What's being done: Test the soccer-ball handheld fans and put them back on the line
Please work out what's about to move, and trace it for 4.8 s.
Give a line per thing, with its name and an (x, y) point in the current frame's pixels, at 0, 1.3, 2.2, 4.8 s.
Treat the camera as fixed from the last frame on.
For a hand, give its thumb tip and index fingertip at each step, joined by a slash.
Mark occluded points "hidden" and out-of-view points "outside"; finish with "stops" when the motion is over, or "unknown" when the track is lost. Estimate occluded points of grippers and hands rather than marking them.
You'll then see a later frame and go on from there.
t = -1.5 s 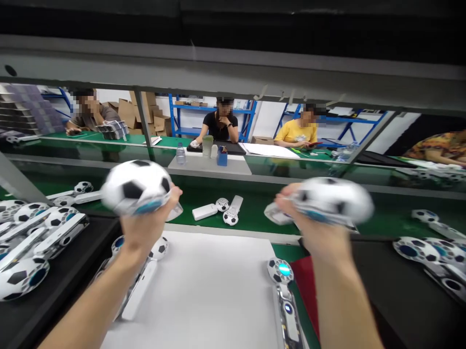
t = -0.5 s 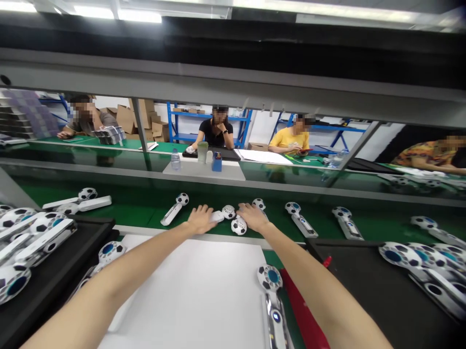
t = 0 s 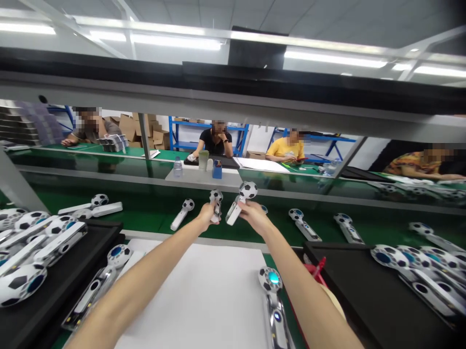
soccer-ball handheld fan: (216, 206) (197, 213) (200, 216) (162, 187)
soccer-ball handheld fan: (241, 202) (219, 181) (218, 191) (254, 207)
left hand: (219, 201)/(221, 205) (202, 234)/(201, 210) (205, 242)/(207, 217) (200, 206)/(193, 204)
right hand: (236, 202)/(234, 203) (230, 230)/(237, 202) (226, 233)/(234, 203) (235, 202)/(236, 201)

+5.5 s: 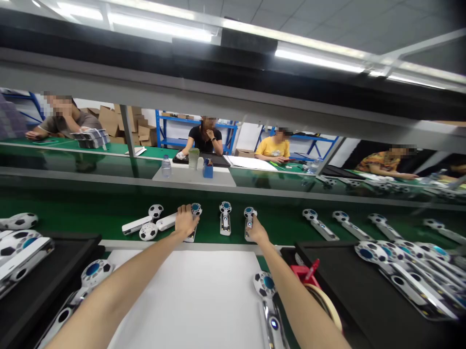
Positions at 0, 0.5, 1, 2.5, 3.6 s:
soccer-ball handheld fan: (193, 221) (267, 233) stops
soccer-ball handheld fan: (250, 223) (306, 237) stops
soccer-ball handheld fan: (158, 226) (176, 223) (202, 219) (221, 235) (220, 232)
soccer-ball handheld fan: (143, 219) (143, 219) (160, 217) (183, 231) (183, 232)
left hand: (197, 214)/(192, 207) (189, 224)/(189, 217) (170, 217)/(168, 212) (192, 256)/(194, 233) (192, 254)/(194, 230)
right hand: (245, 225)/(249, 219) (213, 231)/(213, 211) (209, 230)/(211, 233) (215, 254)/(217, 220) (215, 244)/(218, 216)

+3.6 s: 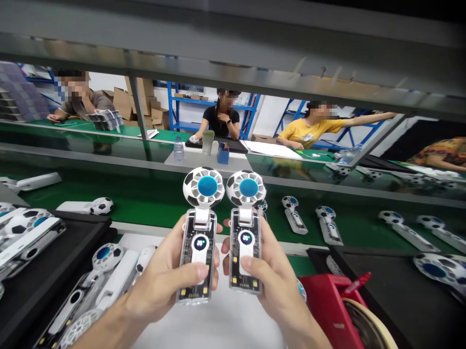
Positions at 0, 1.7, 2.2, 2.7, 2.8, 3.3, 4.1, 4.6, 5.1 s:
soccer-ball handheld fan: (246, 233) (289, 257) (318, 229) (333, 215) (259, 206) (240, 206) (317, 215) stops
soccer-ball handheld fan: (199, 235) (143, 277) (117, 230) (96, 194) (167, 195) (184, 205) (247, 210) stops
soccer-ball handheld fan: (86, 207) (86, 207) (86, 207) (86, 207) (86, 207) (86, 207) (197, 222) (332, 217) (416, 235)
soccer-ball handheld fan: (31, 182) (31, 182) (31, 182) (31, 182) (31, 182) (31, 182) (31, 182) (103, 188) (127, 185)
left hand: (211, 264)/(212, 227) (189, 254)/(195, 232) unknown
right hand: (241, 250)/(242, 210) (286, 275)/(284, 254) unknown

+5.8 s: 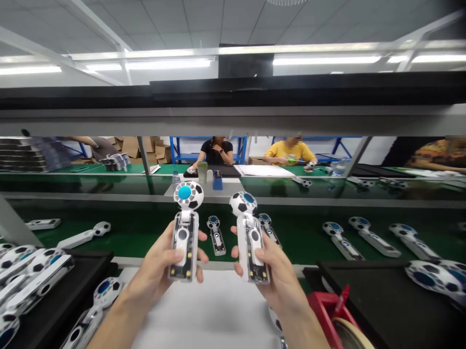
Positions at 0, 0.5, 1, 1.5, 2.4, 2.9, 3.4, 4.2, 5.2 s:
soccer-ball handheld fan: (250, 237) (228, 228) (214, 236) (213, 238) (221, 257) (228, 239) (231, 230) (279, 233) (279, 233)
soccer-ball handheld fan: (186, 231) (174, 233) (178, 239) (175, 237) (167, 242) (150, 247) (130, 251) (189, 230) (204, 228)
soccer-ball handheld fan: (85, 235) (85, 235) (85, 235) (85, 235) (85, 235) (85, 235) (85, 235) (85, 235) (196, 237)
left hand: (188, 247)/(193, 227) (181, 257)/(181, 230) (191, 266)/(197, 243) (192, 264)/(193, 233) (192, 258)/(188, 244) unknown
right hand: (253, 244)/(240, 227) (234, 251)/(245, 222) (231, 260)/(241, 225) (232, 257)/(239, 225) (230, 263)/(230, 242) unknown

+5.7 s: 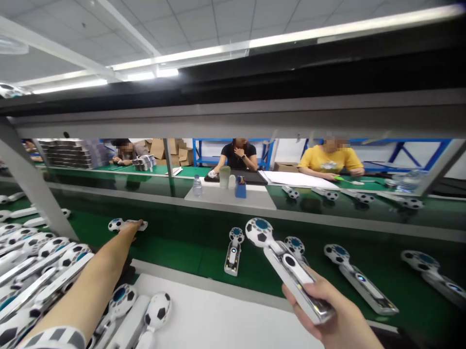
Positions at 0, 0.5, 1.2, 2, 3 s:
soccer-ball handheld fan: (286, 267) (325, 264) (320, 301) (267, 295) (254, 291)
soccer-ball handheld fan: (127, 225) (164, 223) hidden (189, 297) (198, 278)
left hand: (153, 213)/(152, 215) (184, 215)/(182, 215) (224, 324)/(230, 278) (212, 338)/(219, 275) (212, 314)/(216, 277)
right hand: (298, 272)/(288, 275) (321, 270)/(304, 254) (305, 318)/(292, 265) (266, 330)/(263, 260) (261, 314)/(262, 263)

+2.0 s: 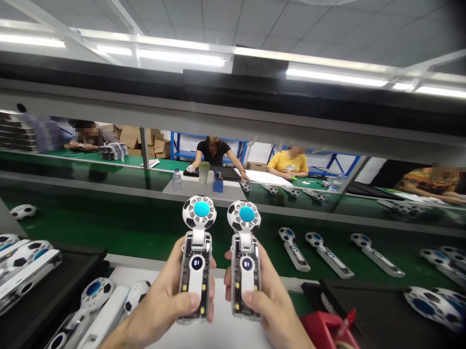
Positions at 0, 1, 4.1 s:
soccer-ball handheld fan: (245, 258) (247, 262) (251, 275)
soccer-ball handheld fan: (197, 258) (193, 251) (182, 230)
left hand: (204, 295)/(206, 253) (202, 280)/(203, 254) (187, 224)/(182, 221)
right hand: (242, 285)/(239, 240) (238, 275)/(239, 242) (233, 275)/(239, 266)

